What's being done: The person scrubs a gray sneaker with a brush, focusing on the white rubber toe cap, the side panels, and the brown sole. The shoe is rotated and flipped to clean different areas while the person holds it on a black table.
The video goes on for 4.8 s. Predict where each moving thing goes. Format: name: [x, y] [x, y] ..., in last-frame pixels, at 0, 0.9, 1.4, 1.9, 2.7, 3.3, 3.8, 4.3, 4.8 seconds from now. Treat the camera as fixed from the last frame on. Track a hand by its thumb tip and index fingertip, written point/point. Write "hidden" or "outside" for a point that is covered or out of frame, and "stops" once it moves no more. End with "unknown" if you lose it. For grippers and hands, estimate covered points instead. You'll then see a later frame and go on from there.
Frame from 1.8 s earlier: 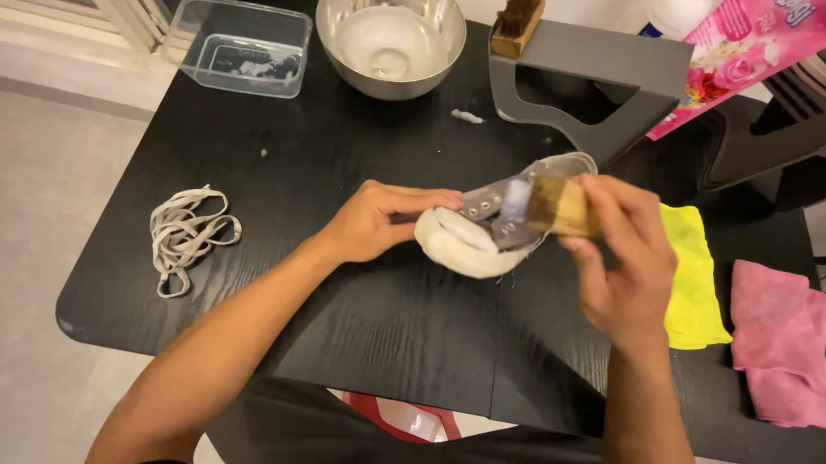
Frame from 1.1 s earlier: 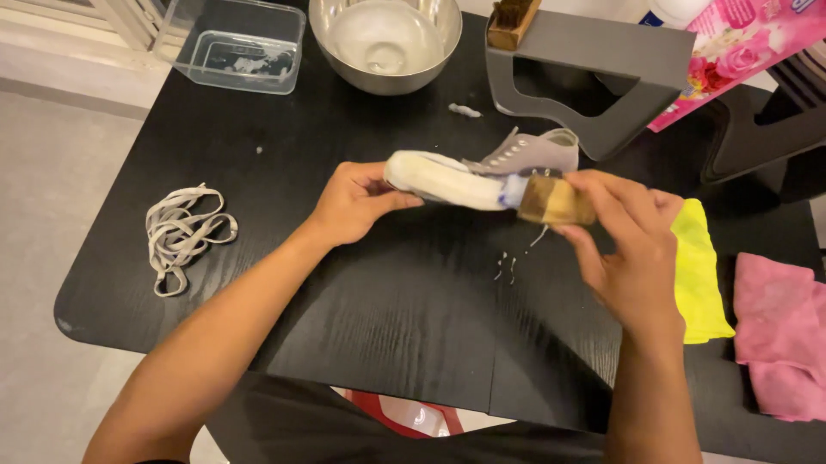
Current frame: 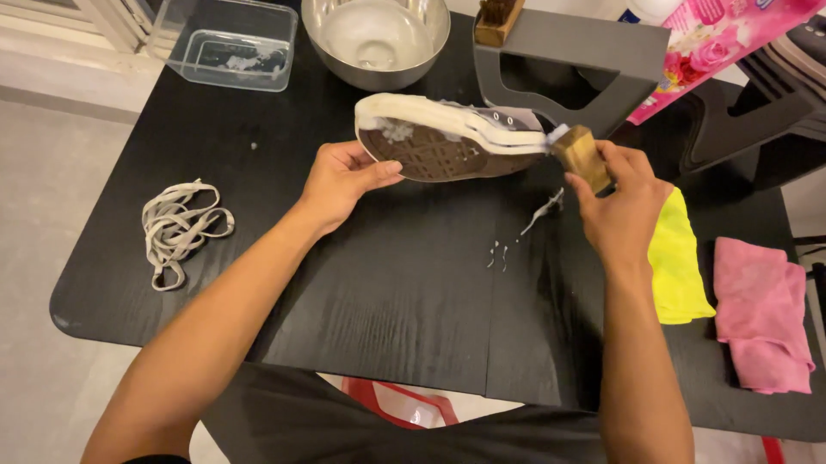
gray sneaker with white toe cap: [452, 139] [439, 136] [434, 134] [441, 139] [451, 146] [457, 148] [443, 132] [443, 134] [451, 144]
wooden brush with blue bristles: [580, 156] [568, 154] [568, 151] [568, 154] [559, 152] [539, 156] [595, 153] [572, 157] [563, 160]
left hand: [402, 166]/[399, 152] [383, 149]/[387, 139] [373, 146]/[377, 140] [378, 154]/[382, 143] [402, 170]/[400, 159] [406, 170]/[405, 162] [380, 146]/[389, 138] [381, 149]/[384, 155] [394, 166]/[400, 153]
right hand: [570, 179]/[596, 144] [576, 170]/[590, 131] [576, 167]/[593, 129] [573, 172]/[583, 135] [569, 173]/[581, 136] [548, 182]/[559, 142] [603, 170]/[616, 135] [580, 171]/[591, 139] [577, 178]/[578, 145]

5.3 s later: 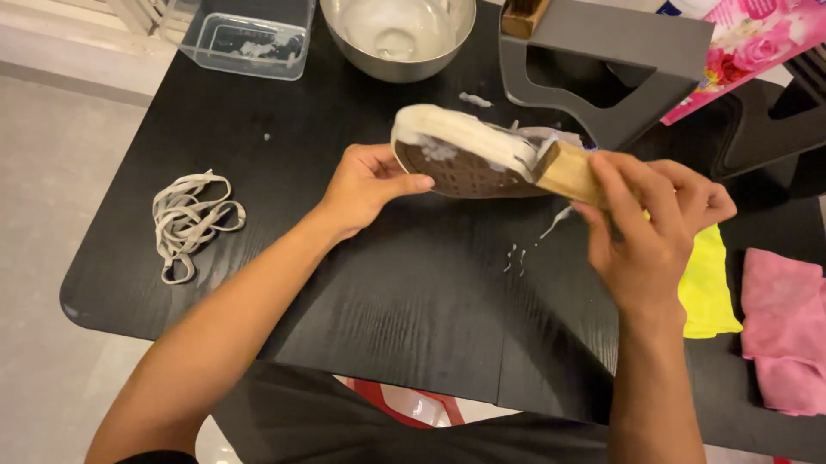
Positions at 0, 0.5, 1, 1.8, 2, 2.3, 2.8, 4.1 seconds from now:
gray sneaker with white toe cap: [481, 155] [490, 159] [492, 157] [495, 164] [487, 158] [489, 166] [486, 158] [468, 142]
wooden brush with blue bristles: [572, 174] [564, 199] [581, 202] [570, 181] [584, 181] [569, 174] [598, 184] [598, 170]
left hand: [430, 185]/[434, 164] [434, 188]/[435, 173] [432, 185]/[435, 169] [439, 192]/[440, 178] [432, 187]/[436, 169] [433, 194]/[430, 180] [429, 188]/[432, 169] [412, 165]/[412, 150]
right hand: [578, 188]/[595, 159] [559, 205]/[550, 199] [585, 216]/[594, 190] [575, 204]/[603, 170] [590, 201]/[601, 169] [573, 200]/[600, 168] [601, 207]/[612, 174] [594, 193]/[613, 155]

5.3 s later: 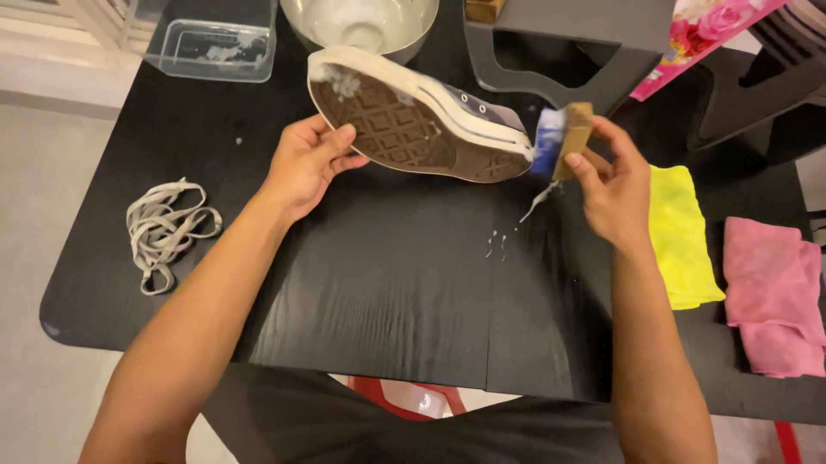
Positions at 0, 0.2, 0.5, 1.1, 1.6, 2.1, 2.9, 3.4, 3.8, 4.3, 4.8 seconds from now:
gray sneaker with white toe cap: [418, 120] [417, 118] [418, 120] [416, 120] [423, 123] [438, 134] [463, 158] [428, 131] [425, 128] [408, 113] [415, 101]
wooden brush with blue bristles: [563, 142] [559, 147] [559, 146] [559, 144] [548, 142] [521, 153] [519, 160] [561, 142] [569, 144] [559, 149] [580, 138]
left hand: [352, 129]/[358, 122] [352, 128]/[358, 120] [353, 130]/[361, 123] [352, 129]/[358, 122] [359, 140]/[364, 125] [388, 164]/[387, 143] [414, 194]/[413, 166] [366, 151]/[372, 131] [357, 142]/[365, 125] [334, 113]/[351, 110] [324, 109]/[345, 107]
right hand: [571, 153]/[589, 115] [565, 159]/[581, 121] [566, 159]/[582, 121] [563, 160]/[579, 118] [561, 162]/[566, 120] [531, 173]/[534, 132] [528, 183]/[545, 138] [572, 158]/[583, 117] [572, 156]/[592, 115] [563, 158]/[577, 129] [580, 148]/[602, 110]

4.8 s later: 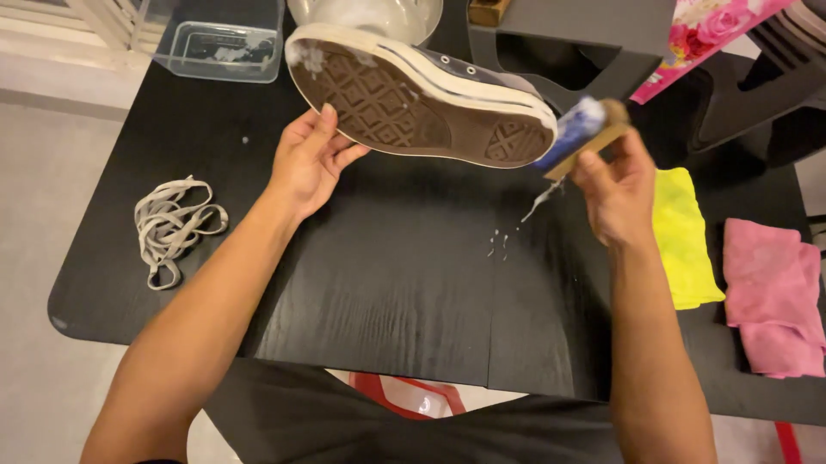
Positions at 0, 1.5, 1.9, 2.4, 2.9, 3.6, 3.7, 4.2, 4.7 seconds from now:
gray sneaker with white toe cap: [419, 101] [458, 142] [456, 143] [463, 141] [446, 132] [430, 119] stops
wooden brush with blue bristles: [581, 138] [535, 146] [545, 151] [542, 148] [554, 146] [554, 154] [552, 154] [550, 161] [575, 153]
left hand: [330, 108]/[350, 106] [410, 177]/[406, 145] [409, 175]/[406, 139] [418, 181]/[415, 138] [399, 162]/[397, 135] [378, 146]/[382, 121] stops
right hand: [580, 148]/[602, 111] [551, 163]/[554, 121] [558, 168]/[560, 126] [552, 166]/[559, 128] [557, 163]/[568, 127] [557, 167]/[552, 143] [559, 168]/[551, 144] [561, 179]/[544, 155] [575, 177]/[588, 139]

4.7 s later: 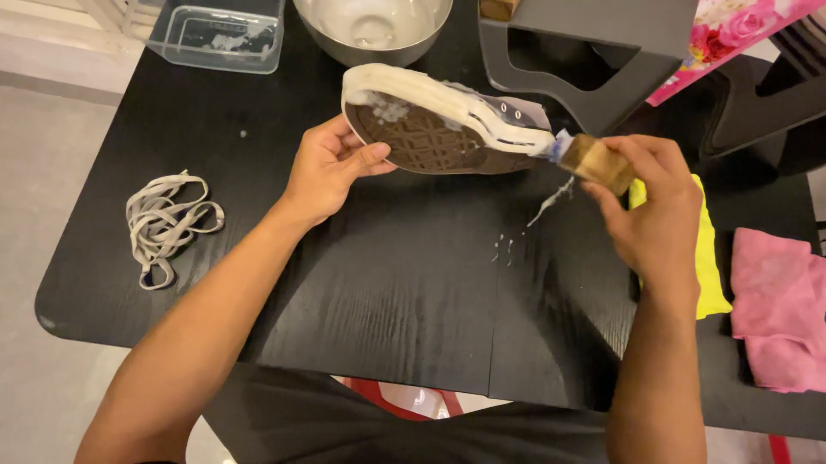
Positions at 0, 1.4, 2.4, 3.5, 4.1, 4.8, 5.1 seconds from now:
gray sneaker with white toe cap: [445, 122] [430, 114] [436, 106] [445, 131] [451, 136] [458, 141] [475, 155]
wooden brush with blue bristles: [591, 160] [587, 142] [605, 147] [587, 154] [572, 151] [560, 151] [546, 166]
left hand: [386, 148]/[390, 122] [354, 116]/[367, 108] [346, 114]/[366, 104] [370, 134]/[383, 125] [387, 151]/[393, 128] [405, 175]/[402, 138] [422, 196]/[425, 157]
right hand: [590, 185]/[607, 146] [590, 156]/[612, 121] [607, 163]/[613, 129] [596, 168]/[605, 128] [585, 171]/[589, 132] [567, 172]/[580, 128] [558, 184]/[577, 143]

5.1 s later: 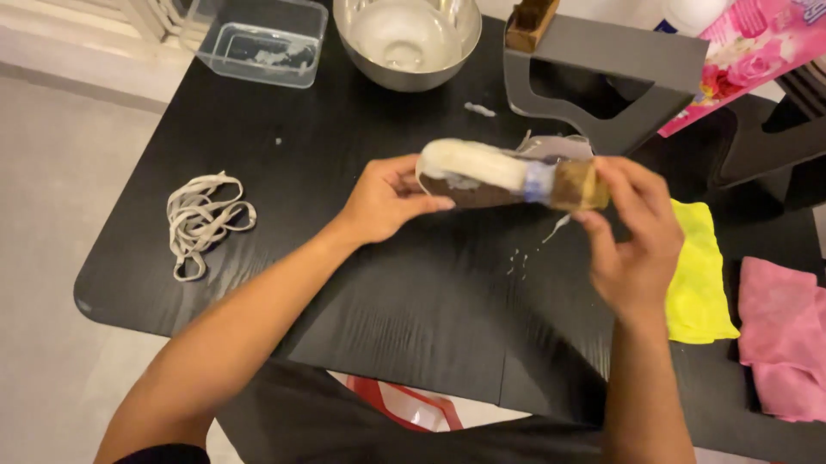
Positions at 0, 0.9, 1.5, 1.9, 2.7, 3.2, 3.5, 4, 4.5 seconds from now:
gray sneaker with white toe cap: [501, 171] [510, 174] [487, 170] [484, 167] [468, 160] [574, 182] [482, 180] [506, 228] [534, 189]
wooden brush with blue bristles: [569, 184] [529, 208] [503, 182] [485, 170] [491, 138] [431, 175] [517, 163] [487, 207] [478, 222]
left hand: [449, 207]/[454, 171] [457, 215]/[465, 176] [447, 196]/[450, 165] [446, 199]/[452, 180] [433, 185]/[438, 168] [460, 220]/[462, 202] [446, 200]/[451, 178] [448, 221]/[465, 198] [440, 219]/[467, 200]
right hand: [580, 201]/[599, 164] [538, 232]/[550, 194] [501, 212]/[518, 162] [492, 189]/[493, 148] [503, 165]/[506, 116] [460, 185]/[422, 160] [534, 182]/[530, 149] [495, 232]/[479, 194] [482, 250]/[468, 211]

